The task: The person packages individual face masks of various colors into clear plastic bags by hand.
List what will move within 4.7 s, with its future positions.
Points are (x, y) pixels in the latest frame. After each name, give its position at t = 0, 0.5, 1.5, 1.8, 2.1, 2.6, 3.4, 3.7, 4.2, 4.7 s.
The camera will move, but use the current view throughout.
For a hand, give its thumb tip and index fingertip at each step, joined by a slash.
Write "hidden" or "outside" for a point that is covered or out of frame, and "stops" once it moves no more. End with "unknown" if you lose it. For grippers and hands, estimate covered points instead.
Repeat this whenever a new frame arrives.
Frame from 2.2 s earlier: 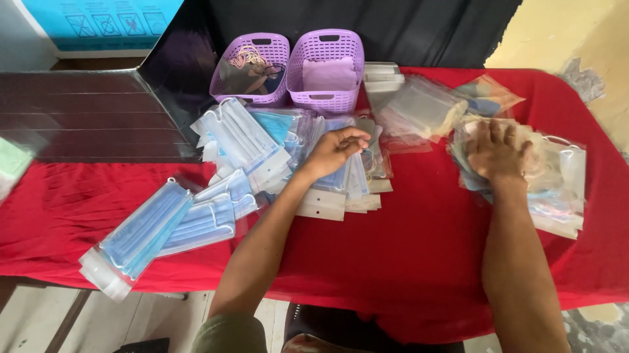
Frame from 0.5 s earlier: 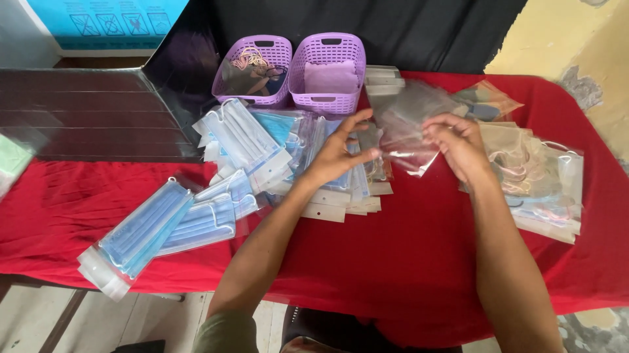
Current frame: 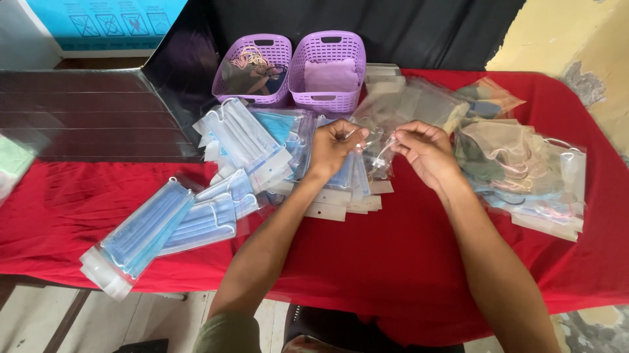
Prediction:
clear plastic bag: (385, 132) (408, 119) (411, 109) (410, 109) (410, 110) (410, 110) (414, 117) (417, 115) (352, 87) (337, 86)
grey folded face mask: (236, 78) (236, 78) (245, 67) (246, 68) (246, 68) (244, 68) (357, 127) (396, 134) (411, 129) (404, 153)
left hand: (368, 132)/(365, 132) (334, 94)/(339, 85) (270, 73)/(243, 64) (262, 81)/(251, 75) (258, 78)/(251, 80) (263, 83)/(260, 78) (372, 124)/(388, 89) (379, 76)/(409, 102) (358, 107)/(360, 102) (341, 103)/(342, 103)
right hand: (398, 134)/(397, 129) (422, 122)/(418, 125) (412, 118)/(406, 124) (410, 119)/(404, 126) (414, 120)/(407, 127) (413, 119)/(406, 126) (405, 125)/(402, 129) (416, 120)/(415, 122) (420, 125)/(425, 115) (413, 143)/(413, 128)

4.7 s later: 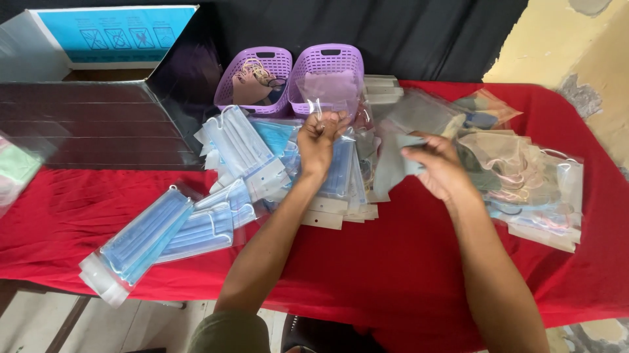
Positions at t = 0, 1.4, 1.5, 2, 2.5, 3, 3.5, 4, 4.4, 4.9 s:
clear plastic bag: (332, 98) (388, 108) (389, 109) (384, 109) (381, 118) (379, 123) (383, 124) (381, 131) (382, 133) (379, 146)
grey folded face mask: (395, 162) (394, 131) (397, 131) (388, 132) (381, 136) (380, 135) (385, 132) (381, 136) (383, 135) (376, 144)
left hand: (337, 114)/(337, 114) (375, 137)/(386, 129) (377, 137)/(388, 132) (374, 137)/(387, 142) (370, 135)/(378, 136) (361, 131)/(368, 118) (372, 138)/(378, 125) (353, 124)/(361, 114) (345, 125)/(354, 116) (357, 137)/(358, 132)
right hand: (406, 153)/(407, 139) (406, 126)/(409, 134) (410, 127)/(412, 135) (405, 133)/(407, 135) (401, 141)/(403, 136) (392, 141)/(393, 138) (396, 137)/(399, 149) (394, 141)/(400, 149) (396, 141)/(400, 148) (390, 146)/(397, 151)

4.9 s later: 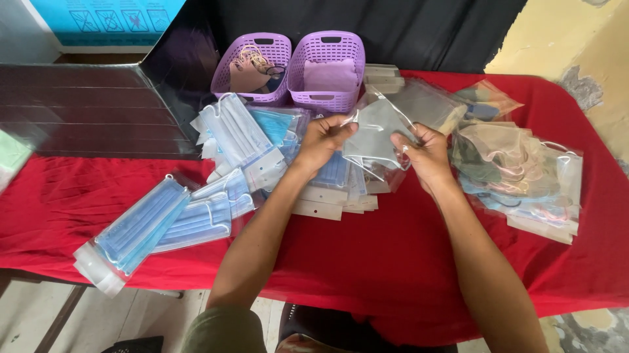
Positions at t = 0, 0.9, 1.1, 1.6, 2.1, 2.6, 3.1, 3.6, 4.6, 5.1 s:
clear plastic bag: (379, 135) (379, 138) (380, 144) (380, 147) (375, 138) (496, 87) (490, 151) stops
grey folded face mask: (376, 133) (373, 137) (374, 144) (373, 147) (363, 135) (480, 84) (476, 147) (474, 141) stops
clear plastic bag: hidden hidden hidden hidden hidden (421, 109) (421, 109) (421, 109) (431, 102) (410, 116)
left hand: (357, 126)/(358, 121) (360, 127)/(361, 120) (366, 134)/(366, 127) (371, 143)/(369, 131) (351, 132)/(349, 124) (350, 123)/(358, 120) (358, 135)/(366, 132) (361, 143)/(367, 139) (362, 147)/(369, 144) (363, 136)/(366, 123)
right hand: (390, 136)/(398, 141) (401, 128)/(407, 134) (402, 128)/(409, 134) (400, 128)/(406, 136) (395, 136)/(398, 131) (520, 100)/(520, 92) (488, 130)/(493, 138) (468, 140)/(479, 127) (450, 126)/(460, 108) (441, 121)/(441, 111)

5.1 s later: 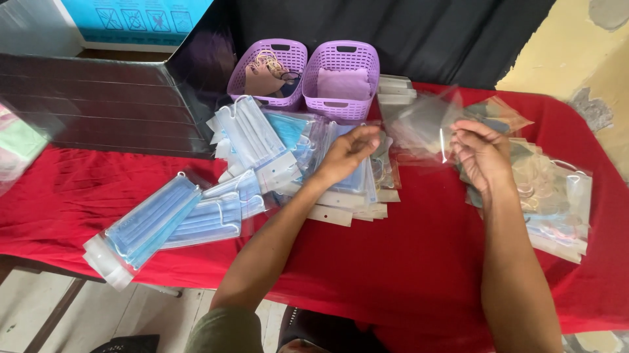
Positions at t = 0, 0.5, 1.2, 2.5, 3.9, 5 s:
clear plastic bag: (428, 126) (402, 152) (448, 115) (421, 122) (347, 108) (327, 102)
pink folded face mask: (261, 81) (261, 81) (261, 81) (347, 93) (388, 131) (388, 137)
left hand: (378, 143)/(381, 131) (376, 139)/(375, 134) (319, 71)/(322, 75) (350, 84)/(362, 66) (338, 112)/(342, 114) (330, 110)/(331, 110)
right hand: (455, 133)/(456, 123) (429, 134)/(431, 118) (448, 127)/(452, 124) (426, 140)/(426, 133) (394, 153)/(388, 142) (402, 143)/(395, 132)

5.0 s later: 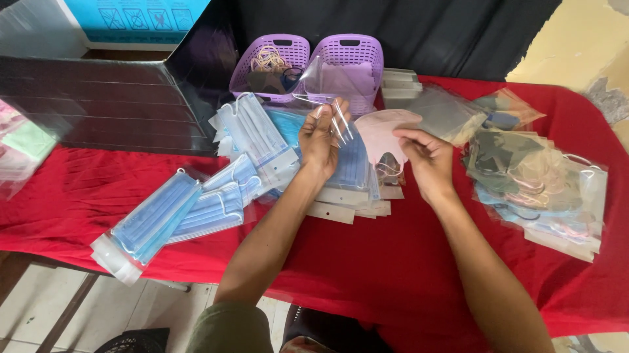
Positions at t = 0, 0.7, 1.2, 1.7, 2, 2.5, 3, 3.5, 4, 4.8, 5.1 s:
clear plastic bag: (324, 98) (339, 107) (344, 112) (347, 119) (365, 124) (377, 139) (385, 130) (392, 136) (397, 130) (400, 141) (404, 144)
pink folded face mask: (385, 133) (384, 128) (386, 125) (376, 133) (386, 134) (396, 145) (398, 148) (397, 149) (397, 148) stops
left hand: (328, 106)/(329, 106) (321, 106)/(330, 103) (330, 110)/(335, 111) (351, 112)/(357, 108) (363, 123)/(371, 114) (378, 140)/(385, 128) (353, 117)/(365, 93) (366, 134)/(374, 102) (373, 139)/(375, 102) (380, 149)/(382, 114) (380, 149)/(382, 116)
right hand: (401, 139)/(394, 128) (401, 146)/(388, 136) (398, 150)/(383, 136) (390, 154)/(378, 142) (399, 146)/(401, 138) (397, 137)/(399, 137) (398, 142)/(402, 141) (396, 137)/(401, 139) (397, 141)/(400, 139) (401, 134)/(402, 143) (399, 131)/(405, 141)

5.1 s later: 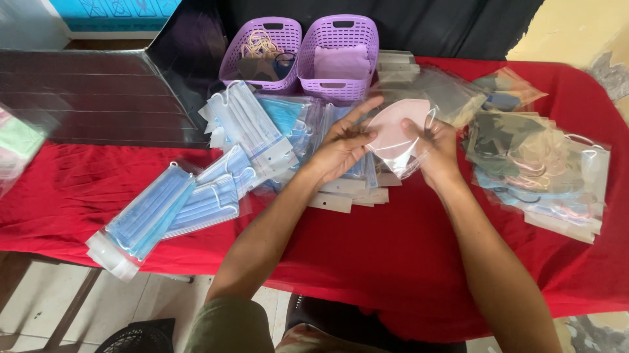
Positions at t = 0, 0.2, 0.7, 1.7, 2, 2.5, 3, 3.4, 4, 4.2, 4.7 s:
clear plastic bag: (401, 129) (404, 128) (397, 127) (400, 118) (397, 122) (400, 119) (400, 122) (397, 127) (394, 122) (427, 111) (503, 143)
pink folded face mask: (397, 130) (398, 128) (393, 128) (393, 117) (393, 116) (388, 118) (388, 121) (383, 126) (378, 122) (407, 109) (488, 144)
left hand: (376, 136)/(378, 101) (380, 140)/(381, 105) (365, 119)/(375, 98) (364, 116)/(371, 103) (376, 126)/(377, 106) (359, 114)/(359, 106) (374, 123)/(369, 114) (378, 128)/(374, 121) (369, 121)/(365, 116) (361, 116)/(364, 110) (364, 123)/(370, 119)
right hand: (396, 116)/(402, 126) (401, 115)/(402, 127) (397, 125)/(399, 127) (386, 130)/(396, 136) (392, 129)/(396, 135) (389, 125)/(395, 129) (396, 124)/(403, 137) (395, 133)/(400, 136) (414, 125)/(413, 122) (448, 111)/(448, 110) (532, 122)/(557, 93)

